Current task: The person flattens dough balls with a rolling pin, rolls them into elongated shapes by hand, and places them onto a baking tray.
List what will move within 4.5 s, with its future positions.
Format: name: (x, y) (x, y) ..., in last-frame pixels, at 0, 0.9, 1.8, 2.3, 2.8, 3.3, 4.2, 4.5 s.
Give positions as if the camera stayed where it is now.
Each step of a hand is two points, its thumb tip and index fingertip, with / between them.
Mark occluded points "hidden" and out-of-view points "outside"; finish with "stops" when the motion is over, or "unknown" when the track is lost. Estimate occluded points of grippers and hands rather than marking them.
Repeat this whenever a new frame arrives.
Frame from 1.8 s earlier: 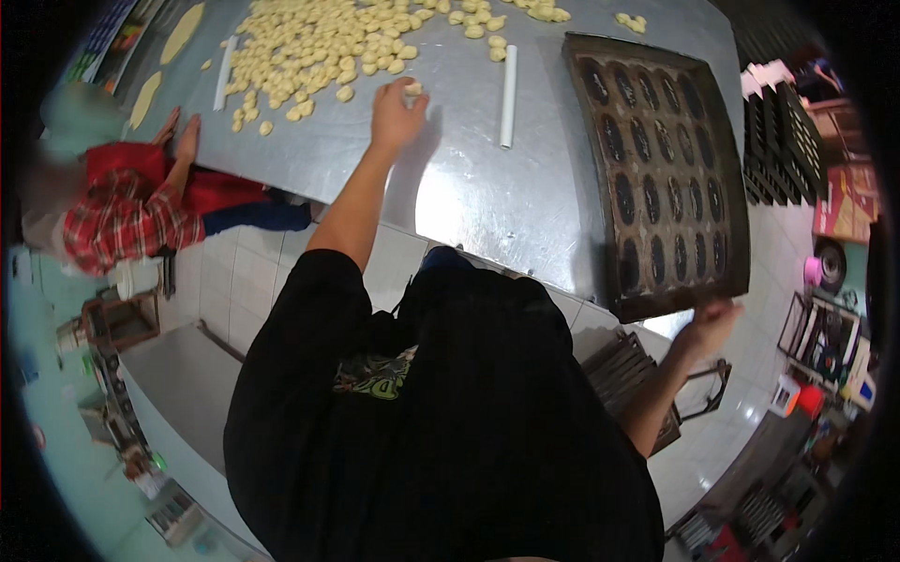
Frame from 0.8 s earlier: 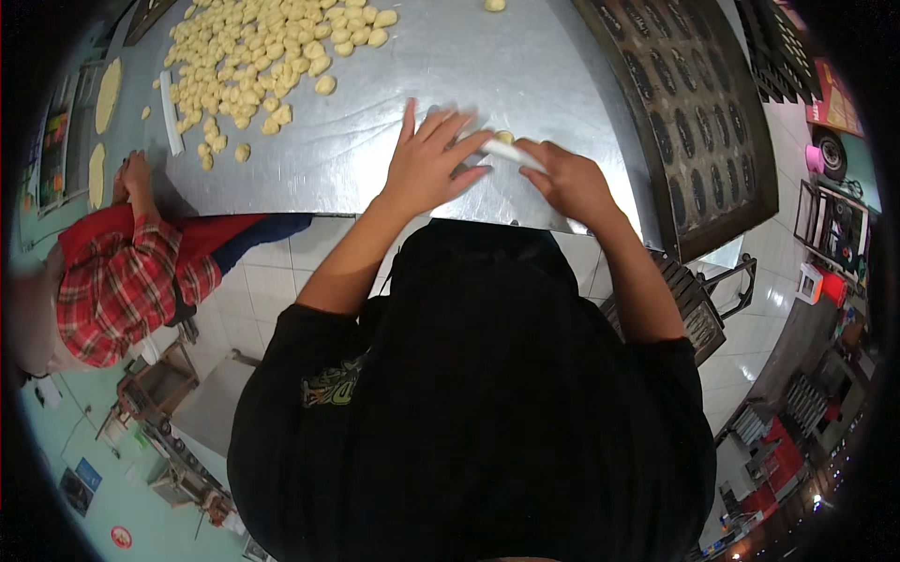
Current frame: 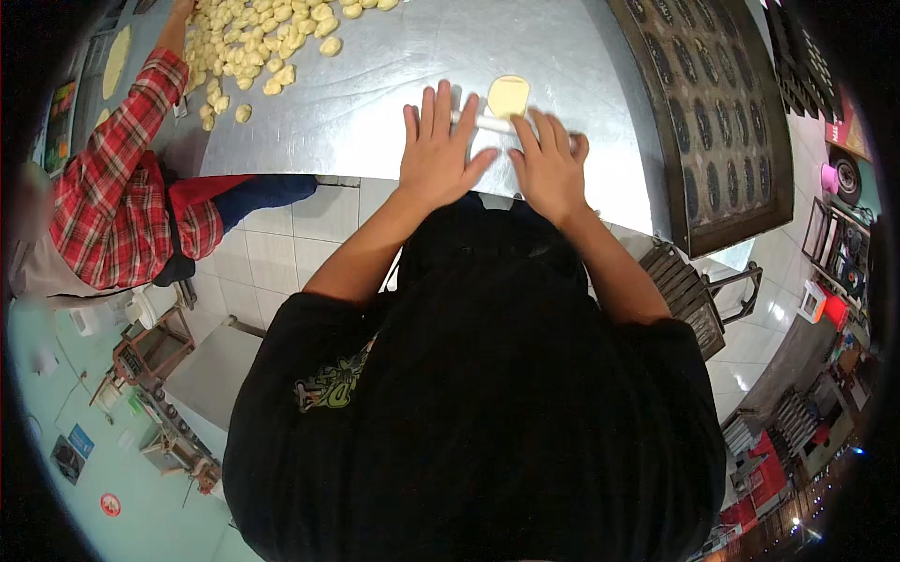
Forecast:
white rolling pin: (495, 124) (630, 75) (630, 75) (630, 75) (630, 75) (627, 74) (523, 74) (524, 132)
pale yellow dough piece: (508, 96) hidden (510, 113) outside outside outside stops
pale yellow dough piece: hidden hidden hidden outside outside outside (523, 99) (524, 92)
left hand: (494, 148)/(469, 92) (557, 125)/(521, 67) (473, 10)/outside (450, 81)/(438, 56) (444, 80)/(432, 55) outside (511, 54)/(484, 15) (513, 170)/(480, 103)
right hand: (521, 146)/(522, 111) (505, 224)/(509, 184) (531, 144)/(529, 121) (633, 9)/outside (608, 1)/outside (608, 126)/(623, 91) (531, 49)/(566, 12) (543, 157)/(547, 119)

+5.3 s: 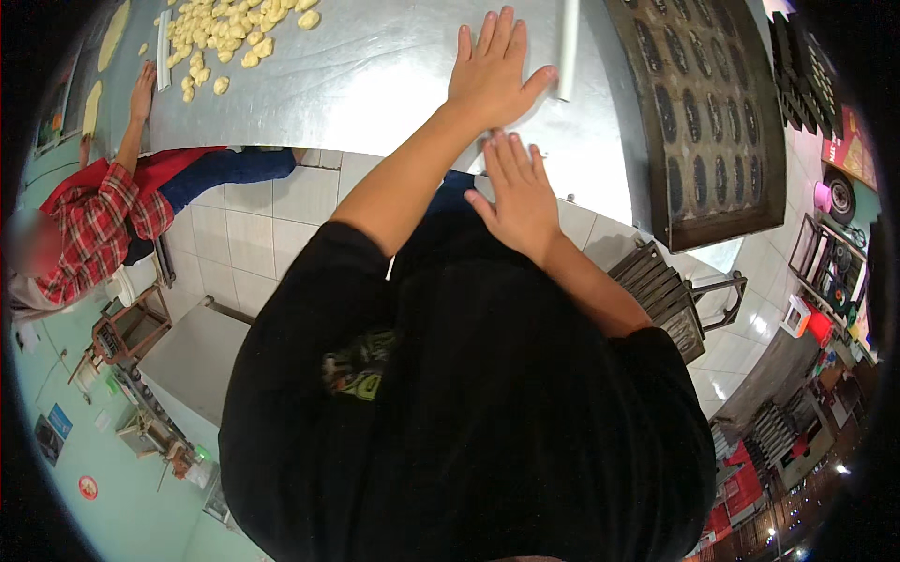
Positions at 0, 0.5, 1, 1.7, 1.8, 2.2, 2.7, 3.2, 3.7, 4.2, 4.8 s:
white rolling pin: (568, 42) (568, 42) (568, 42) (568, 42) (568, 42) (477, 2) (585, 81) (517, 67) (552, 61) (606, 47) (606, 47)
pale yellow dough piece: (506, 83) (505, 89) (555, 48) (630, 47) (636, 42) (650, 45) stops
pale yellow dough piece: hidden hidden hidden hidden hidden (325, 14) (510, 85) (516, 85) (514, 84) (516, 93) (509, 107)
left hand: (540, 86)/(511, 30) (541, 34)/outside (441, 34)/(422, 8) (613, 31)/(621, 33) (617, 21)/(628, 20) (347, 3)/outside (526, 128)/(527, 78) (506, 52)/(494, 16) (502, 158)/(476, 84) (507, 80)/(515, 70) (488, 153)/(488, 89)
right hand: (474, 194)/(493, 145) (532, 228)/(524, 204) (564, 56)/(573, 48) (630, 62)/(640, 52) (632, 53)/(644, 41) (457, 57)/(456, 32) (584, 129)/(589, 107) (517, 47)/(557, 9) (569, 118)/(579, 91) (528, 87)/(524, 74) (497, 145)/(538, 101)

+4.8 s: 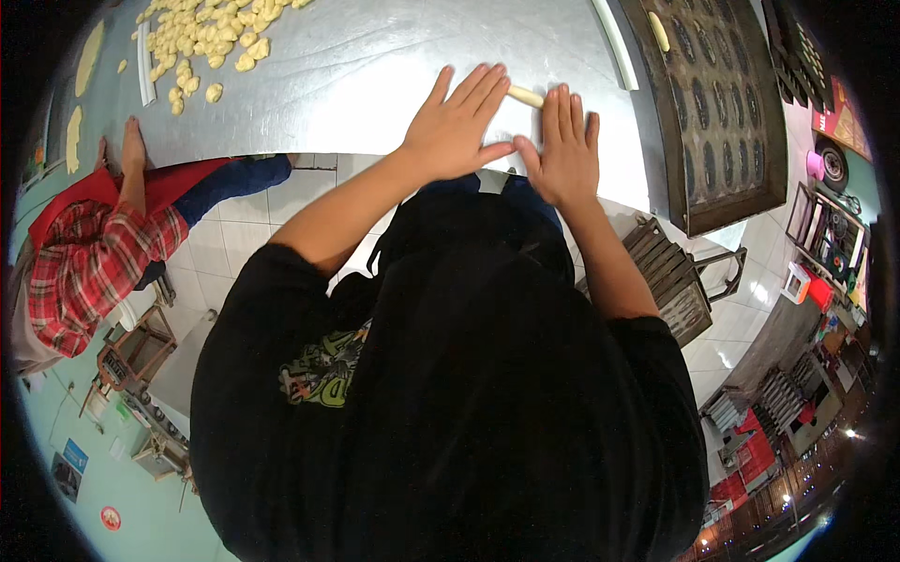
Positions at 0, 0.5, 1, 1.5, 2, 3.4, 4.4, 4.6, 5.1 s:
white rolling pin: (616, 35) (616, 35) (616, 35) (616, 35) (616, 35) (533, 59) (628, 54) stops
pale yellow dough piece: (526, 97) (527, 93) (527, 89) (675, 104) stops
pale yellow dough piece: hidden hidden hidden hidden hidden (537, 87) (538, 73) (535, 110) (562, 107)
left hand: (506, 145)/(503, 79) (576, 138)/(542, 79) outside (656, 34)/outside (665, 64)/(670, 60) (515, 37)/outside (544, 120)/(528, 50) (538, 169)/(515, 105) (580, 94)/(542, 45)
right hand: (515, 136)/(553, 90) (575, 225)/(567, 194) (558, 126)/(557, 105) (677, 137)/(692, 128) (656, 122)/(665, 107) (529, 47)/(561, 6) (529, 86)/(547, 46) (536, 164)/(556, 111) (588, 229)/(579, 209)

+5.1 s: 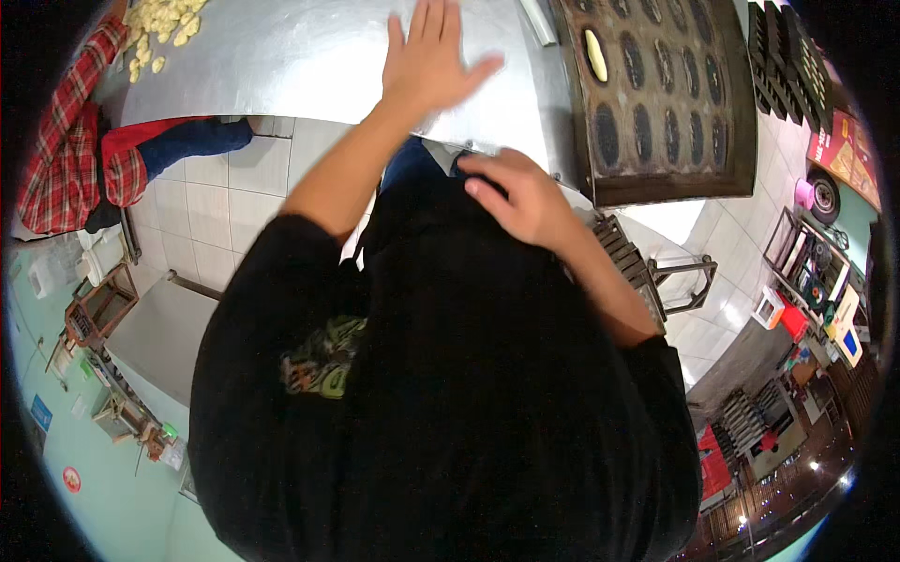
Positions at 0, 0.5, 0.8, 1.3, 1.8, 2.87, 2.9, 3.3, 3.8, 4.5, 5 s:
white rolling pin: (537, 17) (537, 17) (537, 17) (537, 17) outside outside outside (446, 24) outside stops
pale yellow dough piece: (453, 57) (474, 45) (605, 145) (609, 138) (618, 131) stops
pale yellow dough piece: hidden hidden hidden hidden hidden (437, 5) (437, 6) (430, 1) outside (422, 11) (420, 13)
left hand: (491, 50)/(456, 4) outside (625, 84)/(637, 71) (602, 111)/(610, 114) outside outside outside (406, 83)/(386, 25) outside (408, 52)/(416, 1) (459, 79)/(423, 23)
right hand: (473, 187)/(469, 166) (506, 74)/(510, 54) (612, 167)/(626, 151) (603, 155)/(619, 145) (523, 47)/(538, 10) outside outside (483, 68)/(483, 28) outside (417, 55)/(449, 10) (454, 164)/(452, 135)

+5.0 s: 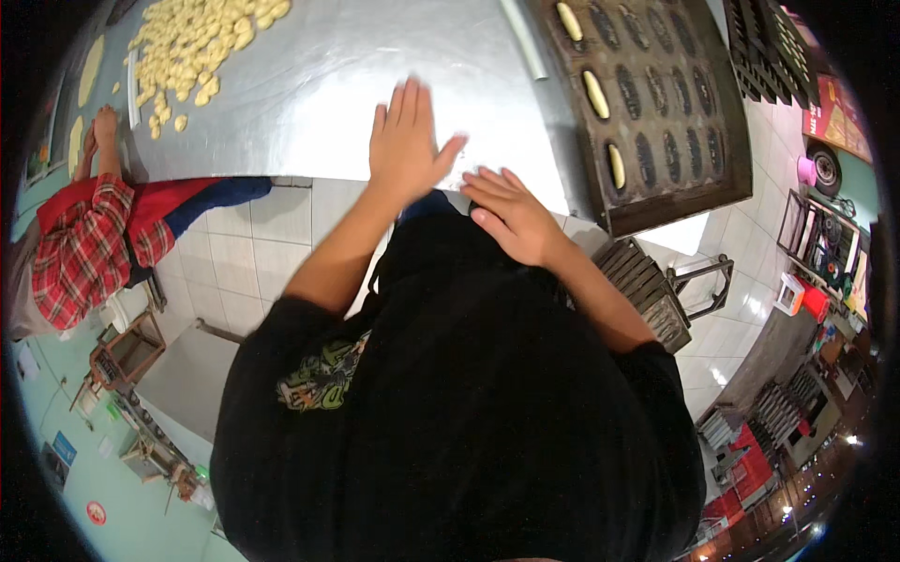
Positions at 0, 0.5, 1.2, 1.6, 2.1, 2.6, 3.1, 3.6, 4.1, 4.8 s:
white rolling pin: (523, 31) (523, 31) (523, 31) (523, 31) (503, 13) (485, 69) (423, 69) (410, 95) (507, 20) (507, 20)
pale yellow dough piece: (416, 76) (416, 81) (637, 155) (625, 144) (649, 160) stops
pale yellow dough piece: hidden hidden hidden hidden outside (424, 75) (429, 81) (429, 70) (433, 74) (428, 107)
left hand: (462, 132)/(420, 82) outside (620, 125)/(637, 113) (607, 139)/(619, 133) outside (429, 130)/(443, 77) (418, 48)/(405, 12) (418, 148)/(395, 89) (434, 64)/(432, 37) (413, 166)/(408, 110)
right hand: (472, 216)/(466, 188) (447, 109)/(440, 91) (640, 177)/(644, 166) (623, 166)/(627, 156) (512, 75)/(510, 37) (512, 121)/(517, 98) (440, 51)/(470, 11) (432, 117)/(463, 76) (460, 61)/(451, 41) (435, 176)/(450, 127)

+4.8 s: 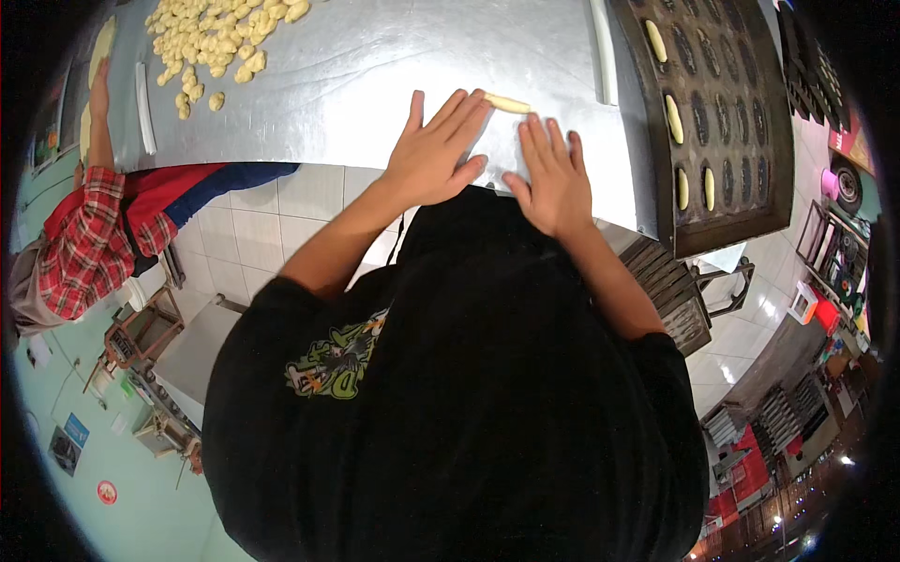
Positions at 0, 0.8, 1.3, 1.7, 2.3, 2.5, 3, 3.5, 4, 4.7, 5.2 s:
white rolling pin: (603, 45) (603, 45) (603, 45) (603, 45) (603, 45) (603, 45) (552, 78) (489, 78) (474, 91) (575, 41) (575, 41)
pale yellow dough piece: (508, 104) (490, 82) (531, 85) (691, 109) (692, 112) stops
pale yellow dough piece: hidden hidden hidden hidden hidden hidden outside (510, 80) (502, 76) (507, 92) (491, 103)
left hand: (484, 162)/(483, 103) (517, 11)/outside outside (671, 78)/(690, 74) (674, 79)/(685, 66) outside outside (488, 103)/(472, 48) (480, 141)/(459, 85) (500, 69)/(500, 63) (467, 143)/(469, 85)
right hand: (505, 174)/(524, 126) (576, 245)/(562, 214) (535, 85)/(537, 74) (676, 132)/(690, 123) (679, 118)/(689, 103) (586, 84)/(585, 49) (573, 136)/(581, 108) (513, 110)/(531, 71) (496, 133)/(534, 91) (518, 85)/(518, 76) (489, 163)/(510, 114)

